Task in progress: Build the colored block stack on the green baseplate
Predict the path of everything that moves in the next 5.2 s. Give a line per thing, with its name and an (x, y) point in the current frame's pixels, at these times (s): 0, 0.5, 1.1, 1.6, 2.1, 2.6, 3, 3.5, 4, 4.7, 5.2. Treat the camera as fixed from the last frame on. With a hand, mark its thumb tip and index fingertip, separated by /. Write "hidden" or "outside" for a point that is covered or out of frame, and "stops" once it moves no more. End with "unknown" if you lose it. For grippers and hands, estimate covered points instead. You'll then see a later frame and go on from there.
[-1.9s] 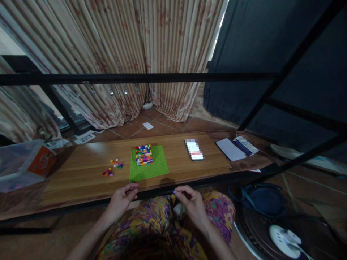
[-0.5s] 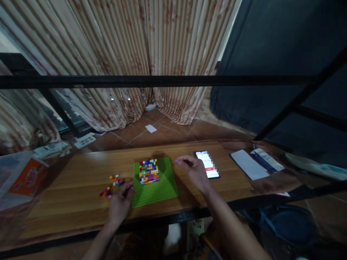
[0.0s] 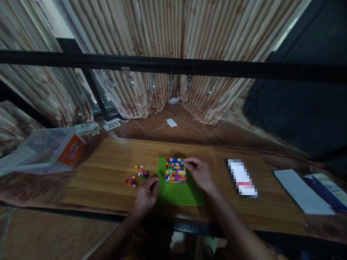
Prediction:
small dark blue block: hidden hidden hidden hidden hidden hidden (141, 174) (178, 163) (182, 163) (180, 159) (181, 160)
left hand: (157, 184)/(160, 181) (158, 185)/(161, 182) (158, 185)/(161, 183) (160, 187)/(162, 182) (162, 196)/(163, 184) (141, 181)/(146, 176) (141, 177)/(144, 175) (177, 165)/(180, 164) (181, 164)/(184, 163) (183, 163)/(182, 159) (185, 165)/(183, 162)
right hand: (184, 163)/(183, 163) (182, 161)/(183, 159) (181, 161)/(181, 159) (191, 161)/(190, 160) (194, 178)/(192, 178) (194, 177)/(192, 178) stops

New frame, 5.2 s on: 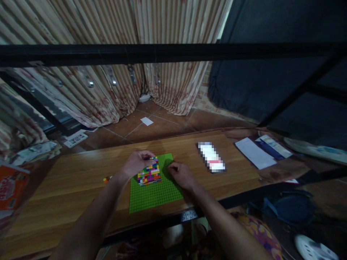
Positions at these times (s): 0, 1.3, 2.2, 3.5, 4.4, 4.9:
small green block: hidden hidden hidden (124, 182) (150, 161) (150, 160)
left hand: (156, 162)/(155, 160) (156, 159)/(156, 160) (128, 174)/(126, 169) (126, 182)/(129, 181) (148, 164)/(151, 159) (148, 163)/(150, 160)

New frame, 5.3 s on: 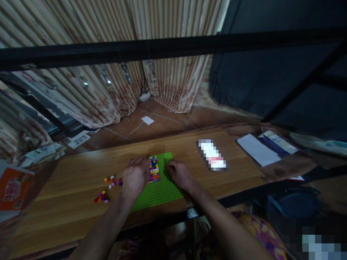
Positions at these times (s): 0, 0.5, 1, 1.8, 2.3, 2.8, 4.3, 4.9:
left hand: (147, 165)/(150, 165) (149, 163)/(150, 165) (148, 167)/(149, 160) (131, 177)/(133, 167) unknown

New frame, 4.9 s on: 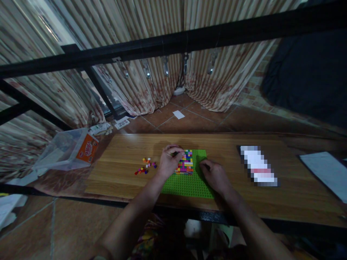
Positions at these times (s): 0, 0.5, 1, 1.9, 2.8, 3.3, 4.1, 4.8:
small red block: hidden hidden hidden hidden hidden (145, 169) (180, 150) (178, 149)
left hand: (183, 153)/(184, 152) (179, 156)/(182, 154) (181, 153)/(183, 153) (183, 152)/(184, 150) (140, 175)/(143, 172) (146, 173)/(149, 172) (178, 153)/(182, 154) (175, 153)/(179, 145)

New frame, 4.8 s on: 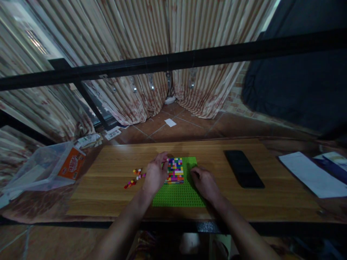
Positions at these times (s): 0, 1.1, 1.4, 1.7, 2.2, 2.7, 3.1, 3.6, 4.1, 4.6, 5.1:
small magenta block: hidden (147, 178) (147, 178) (147, 178) (147, 178) (154, 170) (167, 162) (168, 161) (169, 161) stops
left hand: (166, 162)/(169, 154) (173, 160)/(175, 159) (173, 160)/(176, 159) (151, 167)/(156, 162) (146, 181)/(150, 179) (153, 173)/(157, 173) (165, 165)/(168, 163) (166, 164)/(169, 162) (169, 163)/(171, 161) (170, 163)/(170, 156) (171, 163)/(173, 159)

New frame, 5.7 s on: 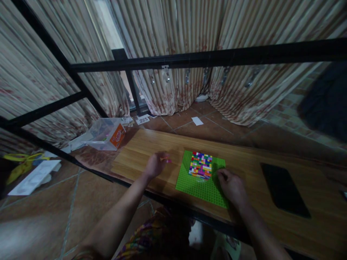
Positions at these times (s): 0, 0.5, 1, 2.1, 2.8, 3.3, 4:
small violet block: hidden (166, 160) (191, 154) (191, 152) (199, 154) (195, 153) hidden
left hand: (167, 159)/(170, 158) (170, 161)/(172, 162) (189, 156)/(193, 157) (190, 153)/(193, 150) (198, 152)/(200, 155) (193, 151)/(196, 152) (167, 161)/(168, 161)

